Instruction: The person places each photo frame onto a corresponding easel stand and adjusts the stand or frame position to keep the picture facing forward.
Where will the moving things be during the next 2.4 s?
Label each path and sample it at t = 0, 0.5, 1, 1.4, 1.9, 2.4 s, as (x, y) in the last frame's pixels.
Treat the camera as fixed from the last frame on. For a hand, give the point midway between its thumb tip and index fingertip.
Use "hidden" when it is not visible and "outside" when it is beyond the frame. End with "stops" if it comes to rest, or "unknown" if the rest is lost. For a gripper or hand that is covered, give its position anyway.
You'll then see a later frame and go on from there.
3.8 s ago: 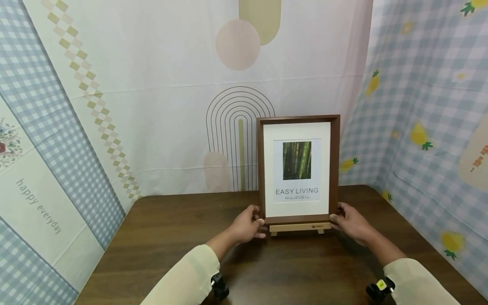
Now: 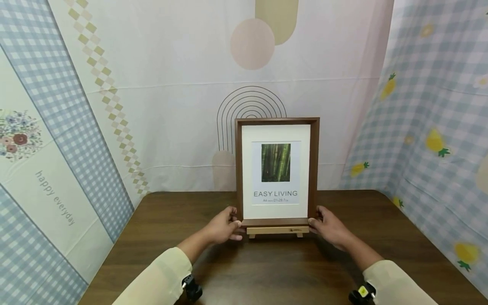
brown wooden photo frame with bamboo picture: (276, 172) (272, 173) (268, 172) (268, 172) (266, 172) (263, 172)
small light wooden easel stand: (278, 230) (274, 230) (269, 231) stops
left hand: (242, 218) (238, 218) (234, 219) (234, 219) (233, 219) (229, 219)
right hand: (312, 213) (308, 213) (304, 213) (304, 212) (303, 211) (300, 211)

